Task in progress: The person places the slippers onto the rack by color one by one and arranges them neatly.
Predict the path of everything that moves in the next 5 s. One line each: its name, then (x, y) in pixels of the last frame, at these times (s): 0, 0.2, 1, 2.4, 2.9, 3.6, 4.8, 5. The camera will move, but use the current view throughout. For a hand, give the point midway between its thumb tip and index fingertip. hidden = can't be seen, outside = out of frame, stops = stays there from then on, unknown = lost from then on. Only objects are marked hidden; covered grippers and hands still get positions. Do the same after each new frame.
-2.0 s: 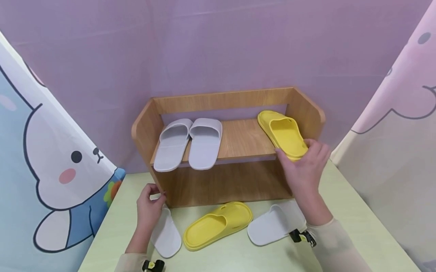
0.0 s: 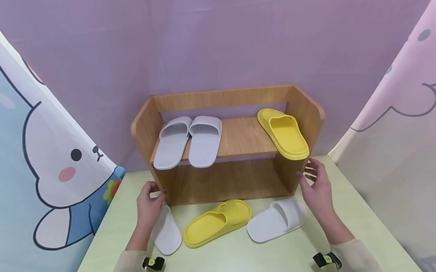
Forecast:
yellow slipper: (218, 223) (218, 223) (218, 223) (219, 222) (219, 221) (221, 220) (224, 208) (227, 206)
left hand: (161, 189) (161, 189) (161, 194) (204, 229) (201, 230) (202, 227) (207, 219) (210, 217)

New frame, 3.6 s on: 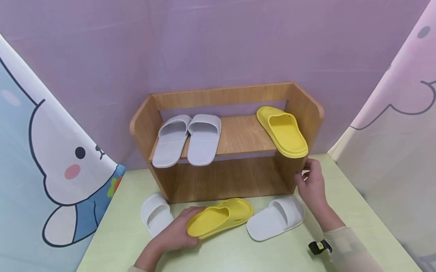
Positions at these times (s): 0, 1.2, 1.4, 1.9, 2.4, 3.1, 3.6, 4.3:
yellow slipper: (220, 218) (223, 206) (226, 204) (233, 198) (234, 189) (235, 181) (235, 163) (240, 150)
left hand: (201, 225) (206, 217) (209, 215) (216, 212) (217, 204) (218, 197) (224, 177) (234, 166)

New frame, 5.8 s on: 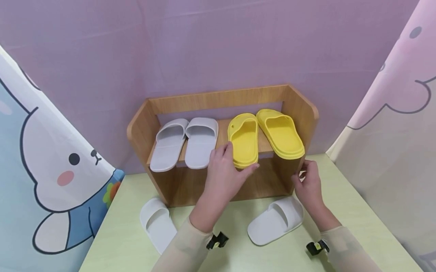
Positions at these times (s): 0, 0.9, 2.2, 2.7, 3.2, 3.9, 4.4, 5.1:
left hand: (243, 155) (245, 152) (248, 153) (237, 171) (220, 190) (180, 212) (160, 216) (155, 222)

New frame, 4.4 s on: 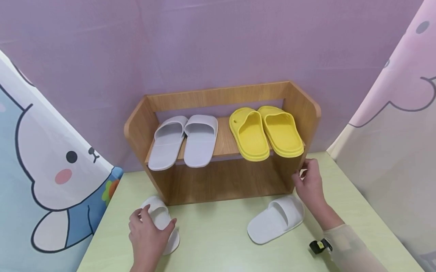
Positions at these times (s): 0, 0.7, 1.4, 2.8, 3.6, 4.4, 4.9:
white slipper: (161, 224) (159, 224) (156, 222) (141, 201) (127, 186) (120, 181) (128, 180)
left hand: (159, 215) (153, 221) (153, 225) (140, 213) (128, 200) (122, 198) (132, 196)

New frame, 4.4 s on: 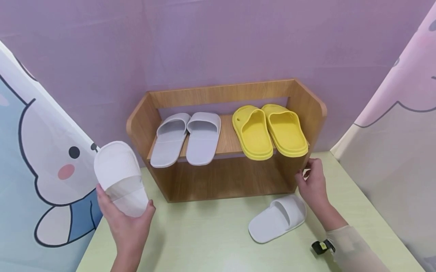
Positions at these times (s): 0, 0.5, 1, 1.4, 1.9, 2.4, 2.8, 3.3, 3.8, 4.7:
white slipper: (122, 179) (130, 177) (158, 177) (174, 180) (201, 193) (213, 199) (216, 199) (208, 194) (197, 190) (189, 182)
left hand: (124, 195) (133, 194) (158, 194) (171, 197) (190, 208) (201, 213) (204, 211) (197, 205) (188, 199) (184, 191)

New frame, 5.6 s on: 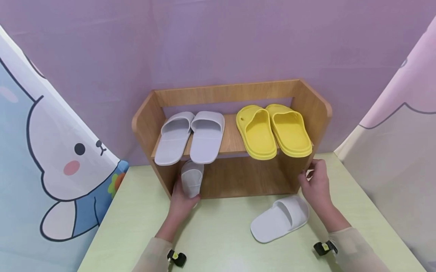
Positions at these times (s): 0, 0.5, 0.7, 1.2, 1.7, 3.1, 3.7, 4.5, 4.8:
left hand: (188, 186) (188, 185) (188, 186) (187, 191) (187, 191) (161, 182) (164, 182) stops
right hand: (306, 168) (306, 168) (306, 168) (306, 169) (306, 168) (306, 168) (305, 170) (285, 201) (271, 218)

